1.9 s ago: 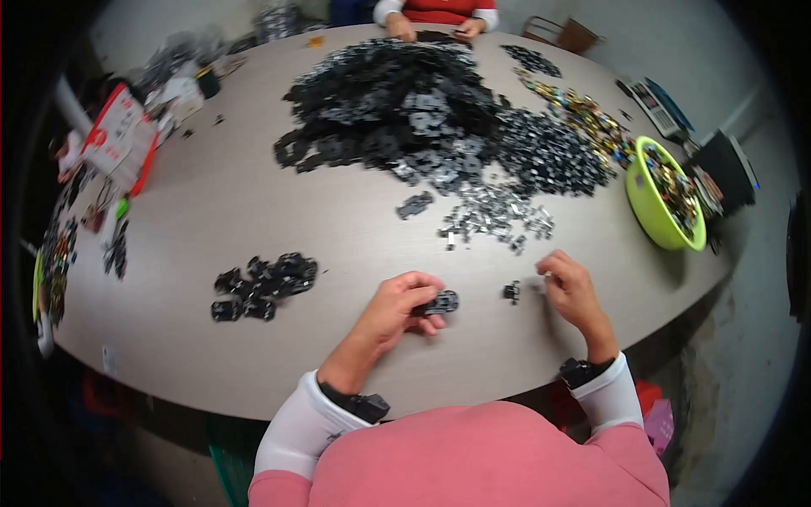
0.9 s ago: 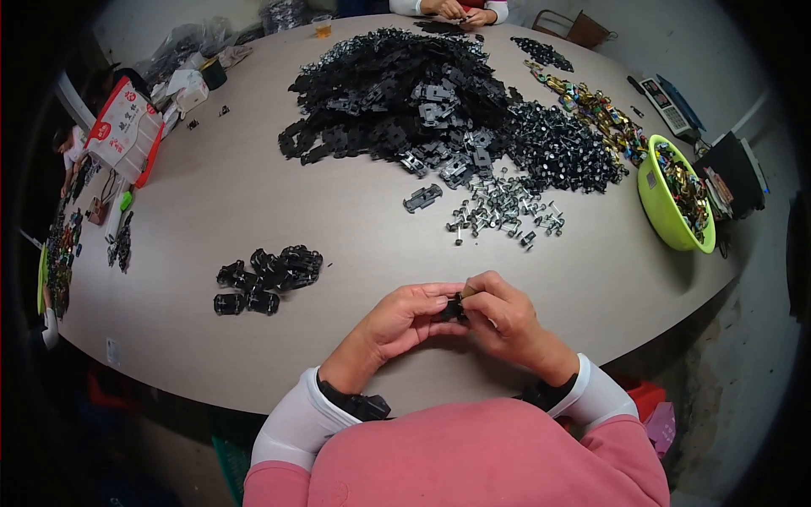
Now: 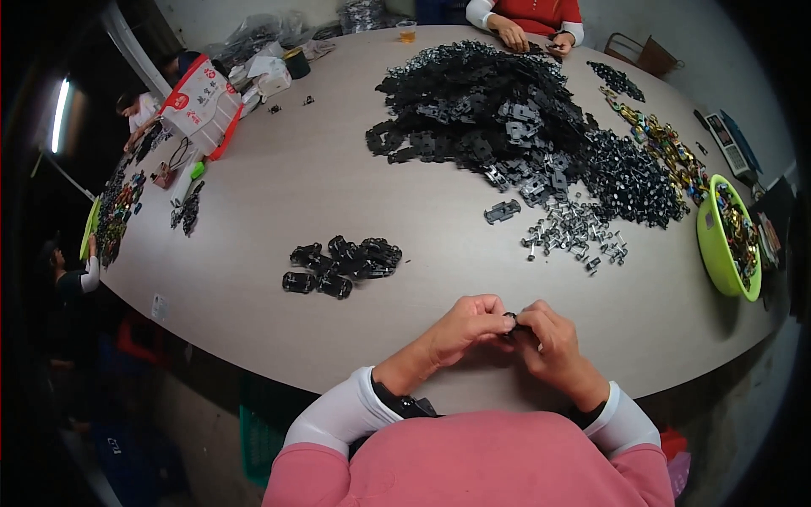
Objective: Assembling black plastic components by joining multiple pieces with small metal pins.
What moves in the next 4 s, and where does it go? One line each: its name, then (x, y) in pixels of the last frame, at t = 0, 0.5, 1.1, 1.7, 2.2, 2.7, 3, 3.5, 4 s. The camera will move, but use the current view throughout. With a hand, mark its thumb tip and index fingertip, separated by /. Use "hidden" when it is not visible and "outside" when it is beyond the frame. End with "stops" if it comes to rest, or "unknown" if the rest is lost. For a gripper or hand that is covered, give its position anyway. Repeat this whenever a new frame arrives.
black plastic toy car chassis: (508, 324) (413, 309) (390, 272) stops
black plastic toy car chassis: (502, 212) (502, 212) (500, 208) (493, 285) (509, 308) (525, 313) stops
small black gearbox with wheels: hidden hidden hidden hidden hidden hidden (632, 212) (621, 262) (611, 267)
metal axle pin with wheels: (531, 251) (531, 251) (536, 257) (540, 262) (534, 287) (527, 316) (529, 314) (528, 316) (536, 314)
left hand: (511, 317)/(500, 322) (420, 309)/(398, 306) (495, 213)/(486, 204) (488, 288)/(483, 282) (502, 300)/(502, 304) (504, 305)/(504, 311) (508, 305)/(512, 306) (507, 307)/(510, 309) (503, 277)/(520, 302)
right hand: (522, 331)/(518, 326) (534, 272)/(532, 257) (533, 273)/(531, 265) (536, 286)/(537, 280) (515, 326)/(514, 298) (531, 310)/(535, 290) (630, 214)/(631, 205) (626, 280)/(623, 272) (615, 275)/(611, 265)

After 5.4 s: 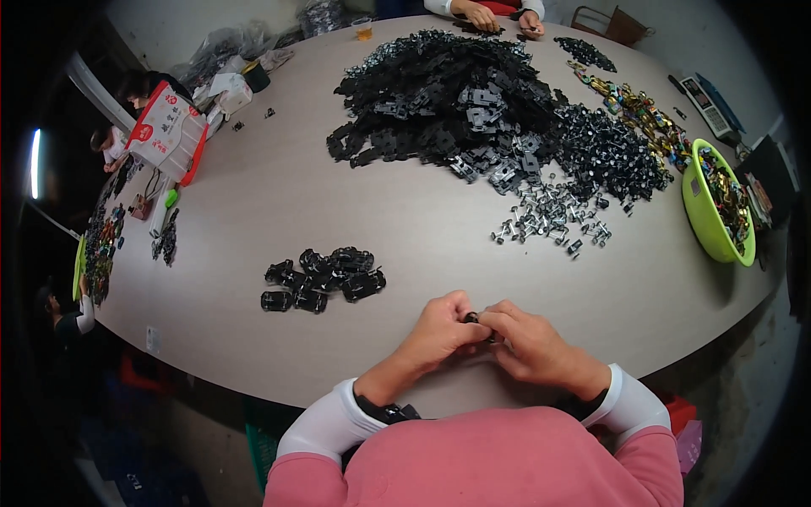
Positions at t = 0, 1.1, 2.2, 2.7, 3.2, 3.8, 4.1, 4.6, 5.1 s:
black plastic toy car chassis: (474, 321) (296, 244) stops
black plastic toy car chassis: hidden hidden (487, 311) (489, 320) (457, 307) (462, 308) (466, 303) stops
black plastic toy car chassis: hidden hidden (415, 203) (415, 203) (415, 203) (437, 233) stops
small black gearbox with wheels: hidden hidden hidden hidden hidden hidden (575, 244) (567, 251) (543, 260)
left hand: (492, 328)/(469, 322) (449, 178)/(460, 169) (481, 297)/(482, 302) (485, 304)/(492, 311) (458, 293)/(464, 298) (458, 292)/(467, 292) (453, 285)/(469, 285) (457, 287)/(476, 287) (459, 293)/(473, 287)
right hand: (499, 340)/(482, 324) (519, 290)/(519, 276) (505, 327)/(498, 299) (503, 333)/(503, 313) (478, 307)/(473, 289) (456, 250)/(443, 241) (581, 229)/(578, 222) (570, 260)/(576, 254) (564, 257)/(562, 252)

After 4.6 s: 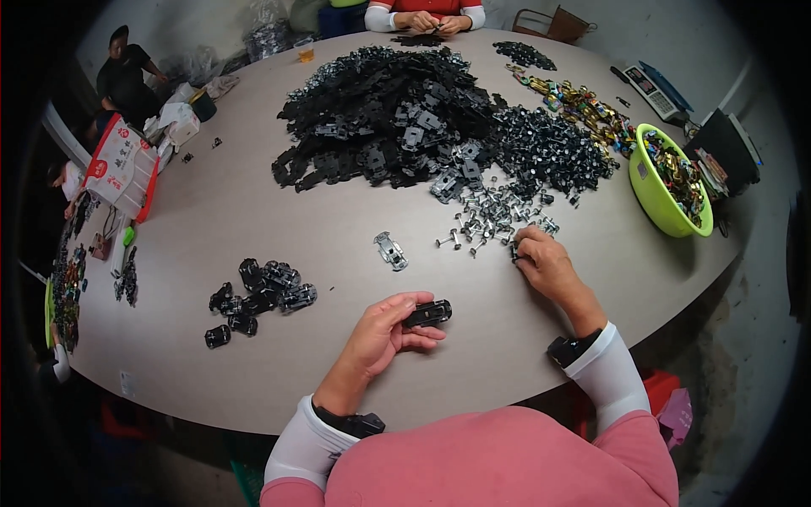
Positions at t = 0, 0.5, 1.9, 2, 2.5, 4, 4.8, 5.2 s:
black plastic toy car chassis: (428, 313) (428, 314) (429, 333) (431, 333) (431, 334) hidden (284, 333) (284, 333)
black plastic toy car chassis: (390, 251) (390, 251) (390, 251) (390, 251) (390, 251) (390, 251) (410, 281) (446, 306)
small black gearbox with wheels: (516, 251) (492, 263) (440, 328) (442, 327) (442, 327) hidden hidden hidden
left hand: (410, 300)/(429, 298) (413, 306)/(426, 298) (423, 314)/(447, 311) (429, 318)/(448, 316) (425, 318)/(428, 328) (287, 307)/(267, 303) (405, 262)/(391, 264) (436, 290)/(442, 293)
right hand: (520, 259)/(525, 253) (513, 257)/(510, 252) (452, 339)/(445, 332) (454, 339)/(450, 332) (461, 339)/(447, 333) (476, 256)/(477, 245) (460, 294)/(459, 274) (456, 317)/(447, 292)

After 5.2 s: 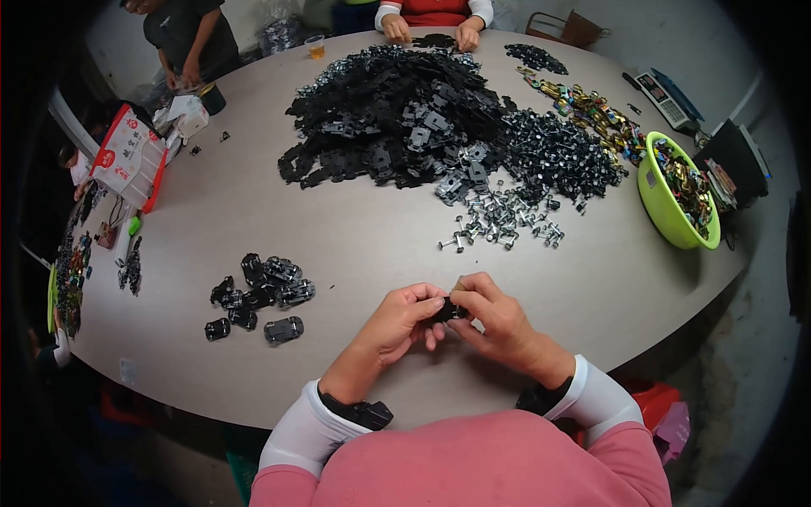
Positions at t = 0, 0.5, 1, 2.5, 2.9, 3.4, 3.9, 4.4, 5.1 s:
black plastic toy car chassis: (447, 309) (453, 329) (440, 313) (446, 320) (438, 336) (325, 341) (297, 312) stops
black plastic toy car chassis: hidden hidden hidden hidden hidden hidden hidden (438, 198) (449, 318)
left hand: (439, 292)/(444, 296) (449, 312)/(453, 321) (441, 318)/(439, 309) (440, 305)/(446, 319) (436, 319)/(428, 330) (329, 336)/(312, 337) (410, 216)/(402, 216) (439, 203)/(425, 202) (442, 299)/(447, 308)
right hand: (458, 320)/(450, 295) (461, 343)/(459, 322) (566, 225)/(559, 214) (462, 329)/(460, 323) (443, 341)/(440, 329) (503, 253)/(503, 240) (505, 250)/(513, 243) (512, 255)/(516, 241) (463, 330)/(461, 305)

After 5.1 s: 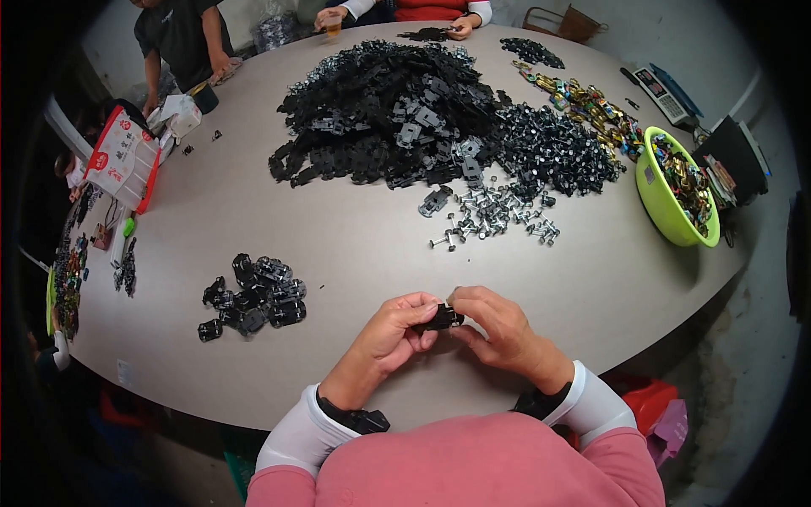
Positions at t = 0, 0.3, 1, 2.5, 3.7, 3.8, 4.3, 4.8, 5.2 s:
black plastic toy car chassis: (440, 318) (439, 324) (422, 344) (439, 317) (422, 328) (401, 327) hidden hidden hidden
black plastic toy car chassis: (435, 202) (435, 202) (435, 202) (435, 202) (435, 202) (435, 202) (434, 204) (414, 244) (410, 249)
black plastic toy car chassis: hidden hidden hidden hidden hidden hidden (469, 169) (418, 211) (418, 213)
left hand: (432, 299)/(438, 307) (431, 307)/(440, 313) (422, 325)/(426, 328) (433, 301)/(449, 300) (437, 330)/(426, 328) (410, 326)/(396, 327) (286, 292)/(266, 301) (409, 252)/(396, 252) (407, 256)/(395, 248)
right hand: (455, 330)/(451, 306) (448, 339)/(448, 315) (571, 208)/(566, 204) (463, 323)/(458, 318) (447, 346)/(430, 326) (454, 332)/(439, 308) (455, 198)/(444, 192) (445, 227)/(436, 225) (445, 307)/(448, 294)

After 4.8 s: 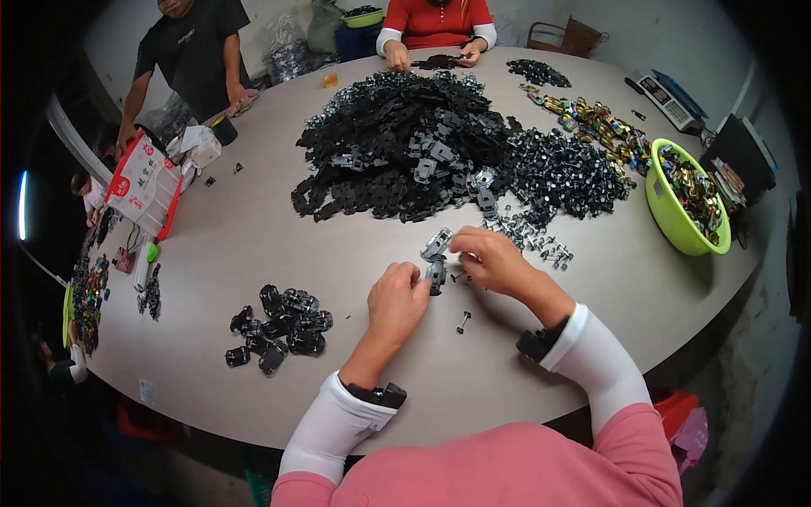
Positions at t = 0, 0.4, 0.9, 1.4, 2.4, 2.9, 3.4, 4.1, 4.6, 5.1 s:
black plastic toy car chassis: (435, 275) (430, 279) (457, 339) (451, 341) (452, 355) (459, 341) stops
metal axle pin with wheels: (464, 322) (463, 328) (462, 336) (464, 343) (465, 343) (465, 343) (464, 348) (466, 349) (466, 349) (471, 347)
bunch of small black wheeled gearboxes: (570, 177) (570, 177) (570, 177) (570, 177) (570, 177) (570, 177) (557, 177) (495, 252) (491, 267) (491, 267)
small black gearbox with wheels: hidden hidden hidden hidden hidden hidden hidden hidden (549, 253) (547, 298)
left hand: (430, 282)/(417, 282) (428, 286)/(417, 278) (460, 341)/(459, 335) (456, 336)/(461, 328) (456, 342)/(459, 347) (455, 332)/(458, 332) stops
right hand: (463, 257)/(454, 255) (465, 333)/(468, 321) (463, 344)/(456, 325) (469, 354)/(465, 335) (462, 366)/(465, 350) (577, 213)/(575, 193) (588, 192)/(597, 178) (503, 256)/(507, 227) (545, 257)/(545, 252) (549, 308)/(555, 300)

